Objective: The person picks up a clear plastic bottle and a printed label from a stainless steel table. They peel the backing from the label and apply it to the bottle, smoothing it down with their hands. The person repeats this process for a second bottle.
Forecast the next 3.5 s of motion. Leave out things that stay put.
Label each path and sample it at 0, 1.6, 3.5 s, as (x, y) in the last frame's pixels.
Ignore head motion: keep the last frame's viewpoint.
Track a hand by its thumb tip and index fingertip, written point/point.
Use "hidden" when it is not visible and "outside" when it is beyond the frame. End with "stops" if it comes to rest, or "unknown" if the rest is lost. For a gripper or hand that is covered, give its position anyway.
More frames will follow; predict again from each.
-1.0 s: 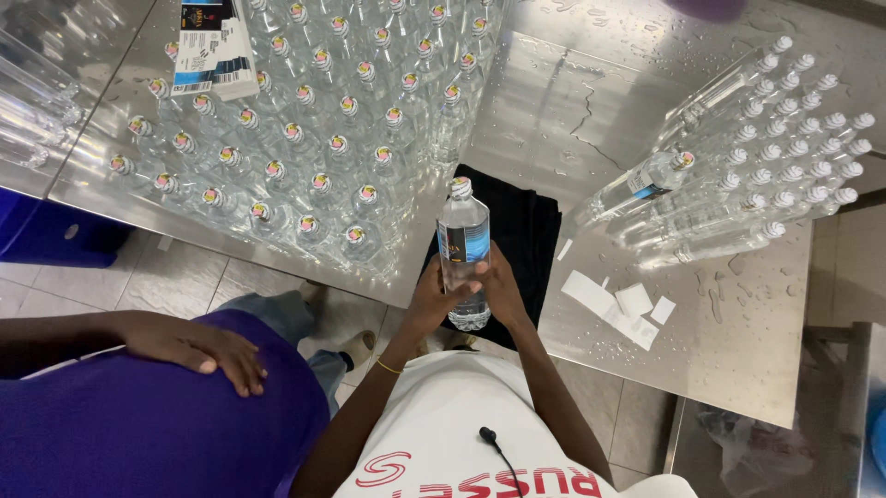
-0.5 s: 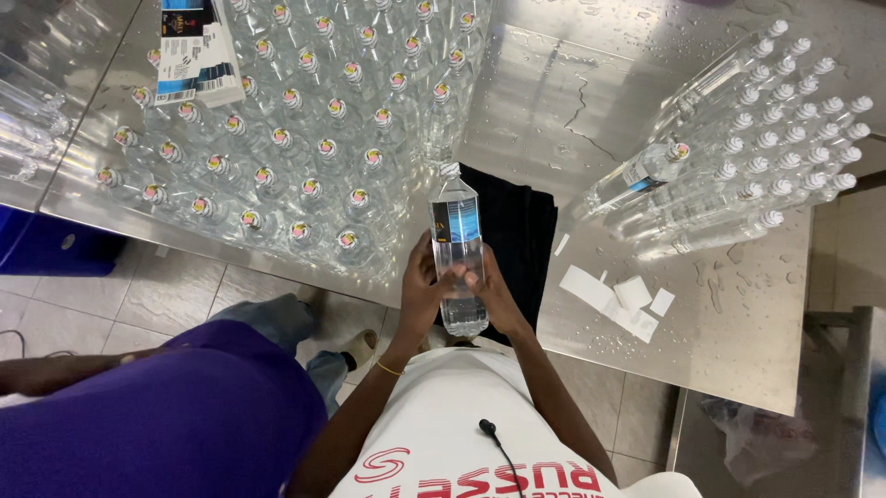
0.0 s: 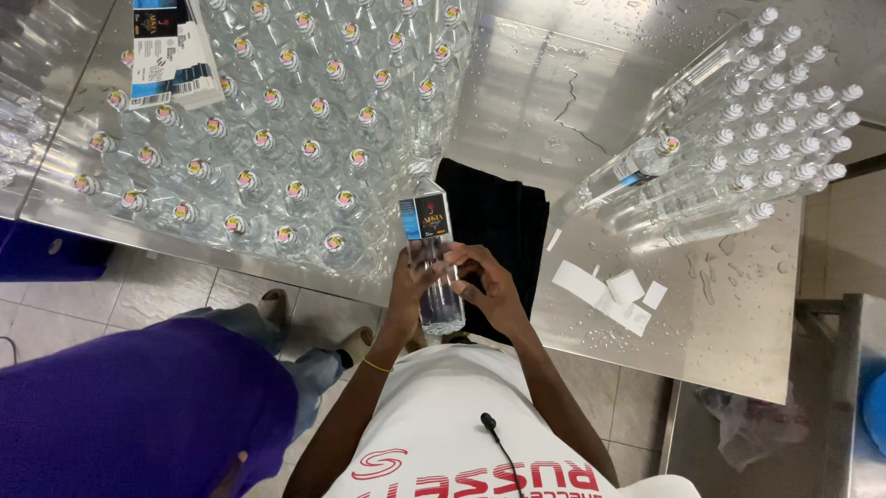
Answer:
clear plastic bottle with blue and black label: (431, 249) (468, 248) (462, 263)
left hand: (442, 272)/(428, 246) (446, 278)/(445, 253) outside/(511, 459)
right hand: (452, 290)/(454, 251) (451, 296)/(450, 264) (487, 320)/(437, 281)

